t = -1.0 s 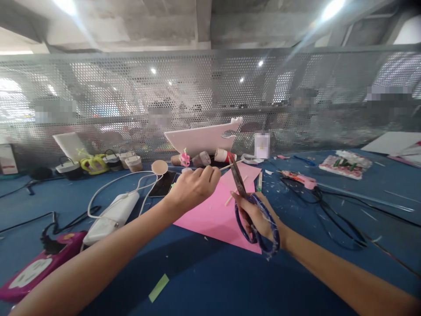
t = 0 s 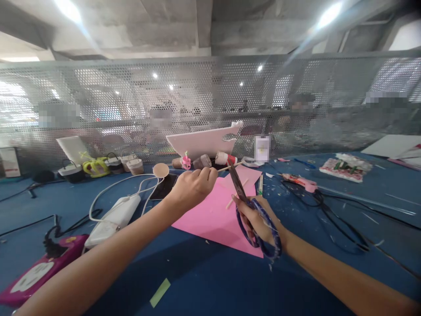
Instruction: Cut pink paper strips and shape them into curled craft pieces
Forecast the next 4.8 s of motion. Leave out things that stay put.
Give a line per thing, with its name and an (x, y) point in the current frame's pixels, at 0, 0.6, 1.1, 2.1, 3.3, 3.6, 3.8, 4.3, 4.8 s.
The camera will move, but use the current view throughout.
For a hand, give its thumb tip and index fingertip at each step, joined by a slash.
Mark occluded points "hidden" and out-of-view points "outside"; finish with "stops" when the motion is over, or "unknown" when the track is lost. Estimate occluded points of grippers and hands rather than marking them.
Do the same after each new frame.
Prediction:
thin wooden stick: (224, 169) (228, 167) (222, 167) (222, 167) (226, 177) (230, 180) (229, 177) (229, 180) (227, 180)
left hand: (206, 175)/(209, 182) (221, 174)/(212, 185) (208, 173)/(213, 176) (207, 172)/(208, 176) (208, 183)/(213, 183) (214, 186)/(220, 185) (214, 182)/(217, 185) (217, 182)/(216, 187) (220, 180)/(213, 193)
right hand: (231, 197)/(244, 218) (240, 191)/(245, 206) (230, 196)/(245, 217) (230, 196)/(244, 217) (229, 197)/(243, 216) (231, 197)/(242, 212) (232, 196)/(244, 212) (231, 198)/(240, 215) (234, 199)/(237, 209)

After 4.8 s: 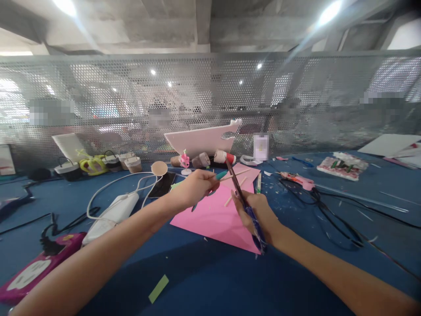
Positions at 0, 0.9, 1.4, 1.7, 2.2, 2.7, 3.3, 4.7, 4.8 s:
blue-handled scissors: (243, 202) (244, 199) (246, 196) (239, 200) (250, 196) (242, 196) (241, 196) (245, 201) (245, 199)
thin wooden stick: (225, 178) (228, 174) (227, 170) (224, 176) (229, 173) (223, 171) (225, 174) (229, 182) (228, 181)
left hand: (217, 178)/(211, 191) (215, 177)/(217, 184) (214, 175)/(216, 181) (212, 178)/(213, 180) (219, 175)/(220, 189) (209, 177)/(211, 186) (218, 176)/(213, 192) (226, 183)/(215, 195) (225, 181)/(217, 196)
right hand: (232, 197)/(235, 207) (231, 195)/(238, 209) (234, 192)/(239, 205) (227, 198)/(239, 219) (239, 191)/(241, 199) (231, 195)/(238, 209) (227, 198)/(238, 210) (231, 196)/(237, 206) (232, 195)/(238, 205)

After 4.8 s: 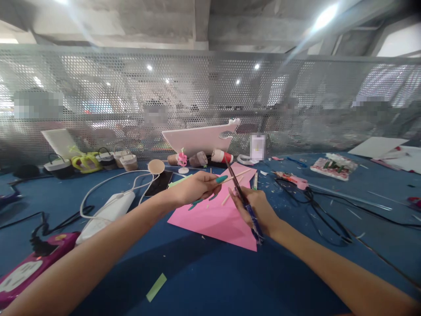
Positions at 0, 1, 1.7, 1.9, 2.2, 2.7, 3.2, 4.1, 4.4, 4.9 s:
blue-handled scissors: (243, 198) (241, 194) (242, 196) (251, 182) (255, 184) (258, 171) (240, 189) (232, 192) stops
thin wooden stick: (227, 180) (224, 177) (215, 170) (213, 167) (213, 168) (207, 182) (209, 184) (212, 189) stops
left hand: (224, 181)/(216, 195) (220, 178)/(214, 192) (212, 171)/(207, 183) (210, 168)/(208, 179) (210, 168)/(211, 179) (210, 183)/(209, 187) (214, 189)/(209, 189) (217, 191)/(214, 192) (218, 193)/(216, 194) (218, 192)/(215, 196)
right hand: (230, 194)/(236, 204) (226, 197)/(237, 211) (229, 196)/(232, 214) (238, 181)/(240, 198) (247, 181)/(249, 190) (256, 165)/(249, 183) (233, 190)/(241, 192) (231, 199)/(238, 199) (230, 200)/(238, 199) (230, 200)/(239, 202)

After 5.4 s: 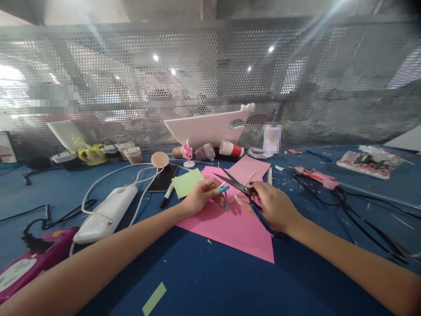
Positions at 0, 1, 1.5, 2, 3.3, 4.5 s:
blue-handled scissors: (249, 192) (278, 190) (286, 195) (298, 202) stops
thin wooden stick: (221, 185) (200, 170) (202, 171) (208, 181) (204, 175) (191, 158)
thin wooden stick: (247, 183) (247, 183) (247, 183) (247, 183) (257, 195) hidden
left hand: (226, 189)/(221, 192) (206, 174)/(204, 173) (207, 175)/(205, 174) (210, 177)/(209, 176) (211, 175)/(206, 175) (194, 166)/(187, 165)
right hand: (241, 198)/(251, 198) (277, 184)/(284, 195) unknown

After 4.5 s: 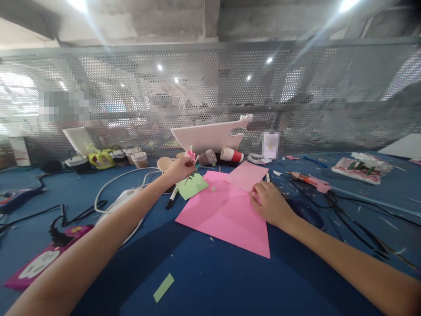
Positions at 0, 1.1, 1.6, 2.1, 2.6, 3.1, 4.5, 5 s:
left hand: (198, 170)/(192, 169) (218, 193)/(224, 182) (224, 193)/(224, 179) (222, 190)/(226, 187) (224, 196)/(225, 193) (227, 200)/(232, 199) (224, 198)/(231, 193) (218, 195)/(226, 189)
right hand: (252, 195)/(252, 196) (243, 192)/(242, 205) (242, 194)/(242, 208) (242, 195)/(243, 209) (241, 195)/(241, 207) (244, 191)/(247, 200) (241, 191)/(239, 201) (239, 193)/(237, 206)

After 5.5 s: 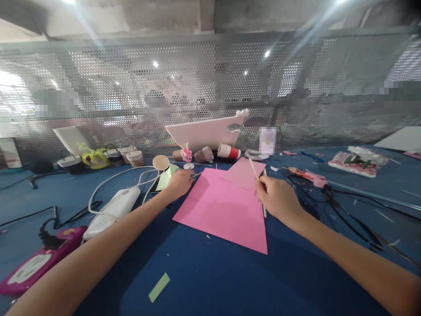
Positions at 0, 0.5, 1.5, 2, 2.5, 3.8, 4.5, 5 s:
blue-handled scissors: (306, 204) (306, 204) (279, 193) (296, 174) (272, 168) (274, 158) (246, 175) (245, 177)
thin wooden stick: (258, 183) (246, 201) stops
large pink paper sheet: (220, 207) (221, 206) (182, 180) (176, 147) (217, 155) (194, 163) (171, 134) (173, 136)
light green paper square: (168, 177) (182, 175) hidden hidden hidden hidden (191, 189) (191, 189)
left hand: (193, 177)/(195, 173) (212, 204)/(196, 174) (175, 156)/(185, 143) (160, 139)/(167, 124) (198, 168)/(194, 145) (182, 184)/(176, 173) (163, 167)/(152, 153) (165, 168)/(154, 154)
right hand: (256, 182)/(256, 190) (269, 191)/(270, 194) (286, 208)/(286, 189) (303, 179)/(307, 173) (274, 175)/(283, 169) (272, 161)/(264, 168) (254, 188)/(244, 175) (244, 190)/(249, 179)

